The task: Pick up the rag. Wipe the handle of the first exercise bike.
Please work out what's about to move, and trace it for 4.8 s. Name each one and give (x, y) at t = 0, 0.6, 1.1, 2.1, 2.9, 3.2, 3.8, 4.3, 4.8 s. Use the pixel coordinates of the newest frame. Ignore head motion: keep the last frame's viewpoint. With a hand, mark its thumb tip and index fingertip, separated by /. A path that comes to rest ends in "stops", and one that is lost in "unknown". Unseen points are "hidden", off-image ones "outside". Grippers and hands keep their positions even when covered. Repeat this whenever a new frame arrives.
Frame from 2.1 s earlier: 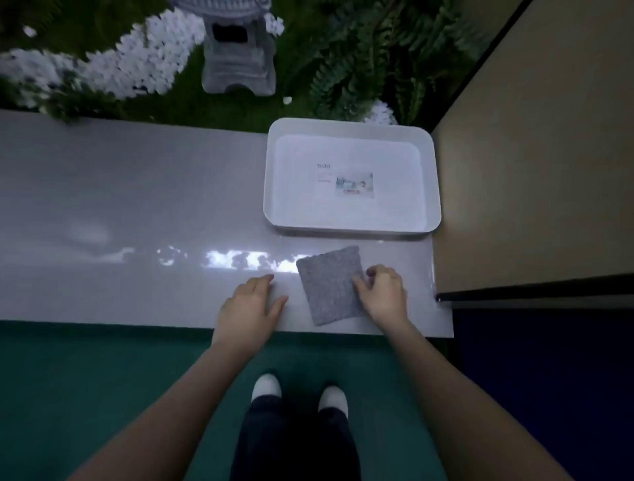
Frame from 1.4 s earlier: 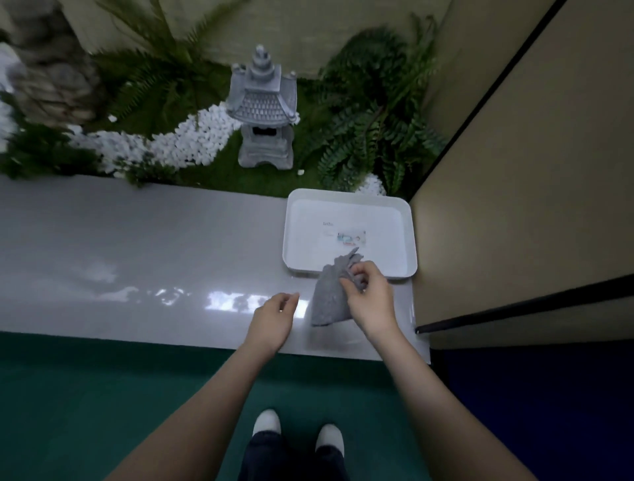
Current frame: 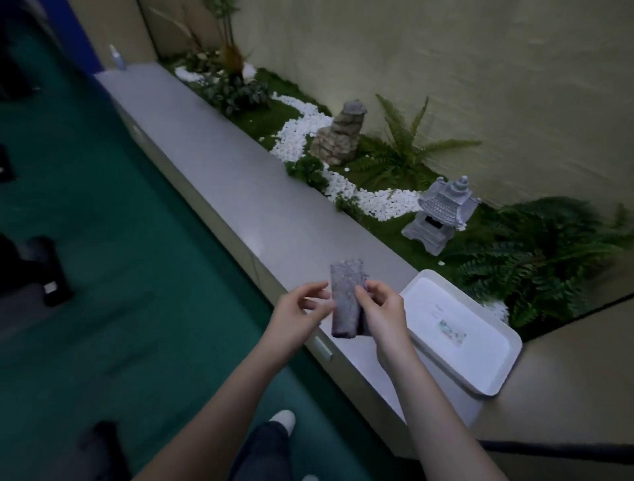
grey rag: (348, 298) (179, 371) outside hidden hidden hidden hidden hidden hidden
left hand: (334, 302)/(327, 283) (140, 361)/(138, 376) outside unknown
right hand: (356, 285)/(355, 284) (191, 354)/(180, 361) outside unknown

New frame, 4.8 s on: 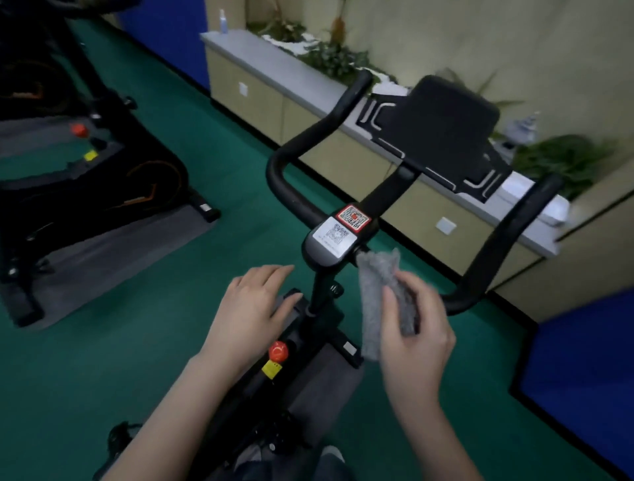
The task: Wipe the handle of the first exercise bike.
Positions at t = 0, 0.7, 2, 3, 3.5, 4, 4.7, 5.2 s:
grey rag: (382, 300) (384, 271) (381, 265) (429, 299) (434, 299) (420, 313) (335, 294) (358, 296)
left hand: (299, 293)/(290, 270) (344, 246)/(347, 221) (342, 244)/(347, 223) (365, 266)/(365, 245) (367, 265)/(366, 246) (360, 267)/(365, 246) (350, 254)/(362, 249) (349, 253)/(360, 251)
right hand: (390, 293)/(394, 274) (390, 260)/(395, 248) (383, 236)/(381, 234) (429, 292)/(437, 282) (430, 296)/(458, 280) (415, 311)/(432, 322) (340, 279)/(356, 281) (364, 286)/(374, 277)

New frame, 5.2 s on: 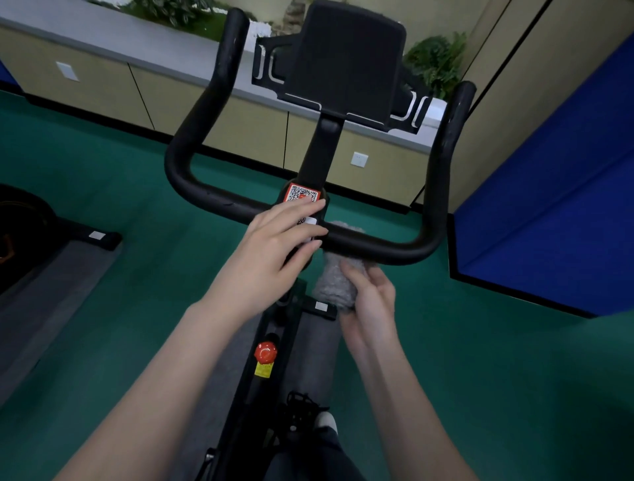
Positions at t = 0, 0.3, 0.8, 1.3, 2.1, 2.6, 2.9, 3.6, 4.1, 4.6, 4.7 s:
grey rag: (338, 276) (328, 277) (369, 292) (398, 292) (412, 246) (355, 212) (352, 210) (407, 234) (433, 266) (411, 272) (410, 276)
left hand: (318, 240)/(325, 231) (328, 243)/(326, 225) (342, 245)/(330, 222) (340, 245)/(329, 221) (336, 245)/(325, 214) (335, 250)/(319, 206) (335, 246)/(318, 204) (388, 253)/(367, 239) (391, 250)/(372, 235) (400, 251)/(374, 233) (412, 254)/(386, 233)
right hand: (340, 264)/(344, 250) (326, 264)/(327, 248) (374, 273)/(371, 264) (405, 277)/(410, 274) (405, 255)/(406, 234) (338, 218)/(335, 215) (336, 216)/(331, 211) (411, 237)/(396, 229) (430, 265)/(444, 255) (418, 261)/(417, 251) (416, 265)/(413, 255)

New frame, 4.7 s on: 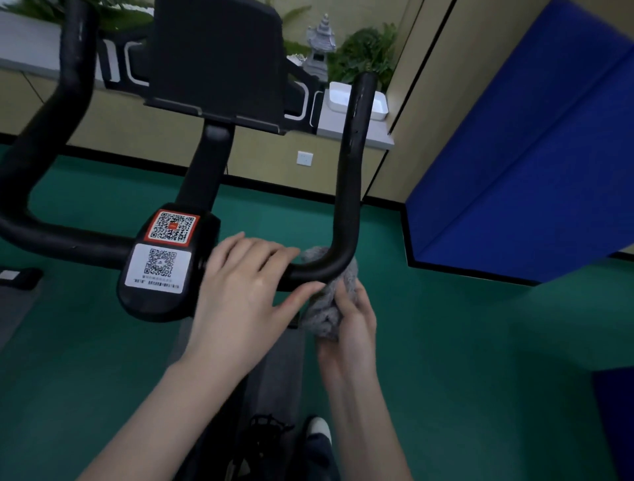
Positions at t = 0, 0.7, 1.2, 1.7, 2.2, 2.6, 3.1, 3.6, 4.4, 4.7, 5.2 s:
grey rag: (328, 296) (360, 233) (350, 208) (326, 225) (327, 217) (321, 206) (373, 202) (368, 224) (356, 246) (371, 208) (368, 178)
left hand: (315, 278)/(289, 254) (340, 267)/(324, 256) (350, 265)/(330, 255) (346, 266)/(331, 256) (343, 265)/(329, 258) (348, 263)/(328, 262) (364, 227)/(341, 215) (363, 229)/(341, 214) (362, 223)/(342, 209) (370, 203)/(342, 191) (359, 209)/(340, 195)
right hand: (333, 283)/(329, 271) (350, 241)/(347, 225) (340, 225)/(329, 220) (325, 240)/(322, 244) (317, 239)/(308, 237) (322, 218)/(316, 219) (367, 200)/(368, 184) (366, 214)/(361, 207) (351, 224)/(340, 219) (365, 195)/(362, 192) (356, 186)/(355, 166)

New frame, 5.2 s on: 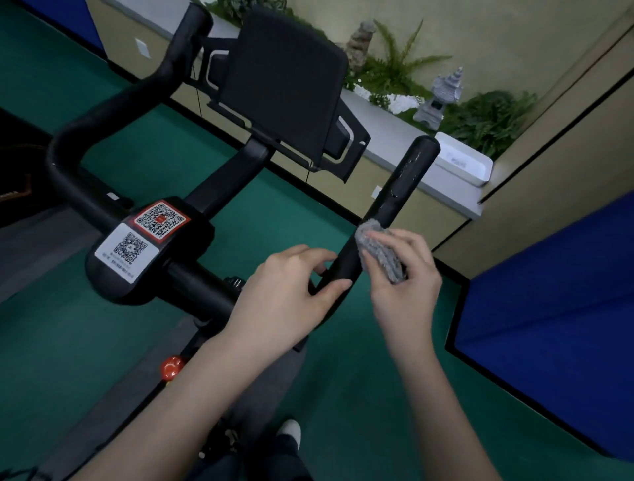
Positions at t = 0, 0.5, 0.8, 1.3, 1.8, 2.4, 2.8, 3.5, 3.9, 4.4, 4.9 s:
grey rag: (379, 250) (375, 227) (356, 220) (340, 231) (360, 224) (391, 253) (392, 254) (385, 252) (372, 262) (407, 224) (404, 192)
left hand: (351, 280)/(343, 254) (348, 278)/(340, 250) (351, 277)/(340, 250) (350, 279)/(339, 254) (351, 280)/(340, 254) (353, 283)/(345, 260) (358, 288)/(348, 259) (373, 261)/(363, 225) (369, 260)/(365, 228) (369, 258)/(365, 226) (370, 256)/(361, 225)
right hand: (365, 252)/(369, 231) (363, 230)/(352, 216) (342, 238)/(339, 235) (337, 241)/(339, 243) (359, 221)/(346, 226) (388, 244)/(395, 232) (393, 238)/(393, 234) (389, 228)/(382, 224) (377, 232)/(361, 226) (396, 213)/(405, 203) (390, 189)/(397, 171)

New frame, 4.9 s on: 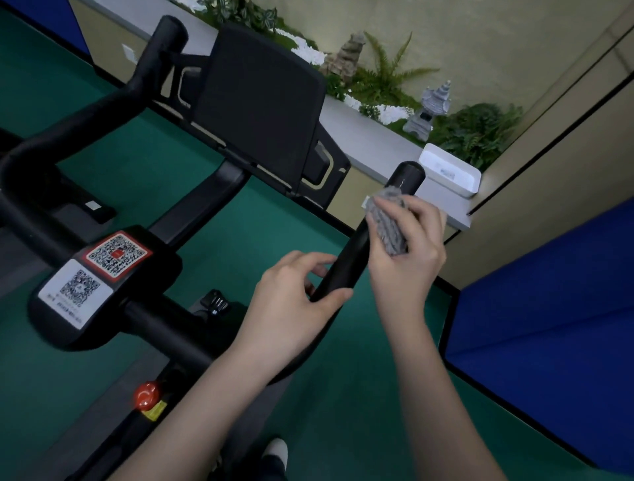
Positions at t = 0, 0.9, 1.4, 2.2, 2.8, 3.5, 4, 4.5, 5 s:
grey rag: (387, 220) (368, 208) (377, 209) (395, 233) (405, 176) (360, 215) (424, 150) (412, 263) (474, 385)
left hand: (351, 289)/(342, 254) (355, 287)/(342, 254) (363, 271)/(346, 243) (361, 263)/(355, 238) (362, 262)/(354, 236) (364, 264)/(355, 239) (364, 263)/(356, 238) (360, 263)/(357, 239) (426, 360)/(426, 321)
right hand: (373, 216)/(380, 199) (371, 203)/(355, 204) (377, 201)/(363, 199) (396, 204)/(381, 198) (385, 173)/(384, 169) (349, 225)/(342, 228) (406, 146)/(403, 143) (418, 240)/(414, 237) (480, 362)/(473, 357)

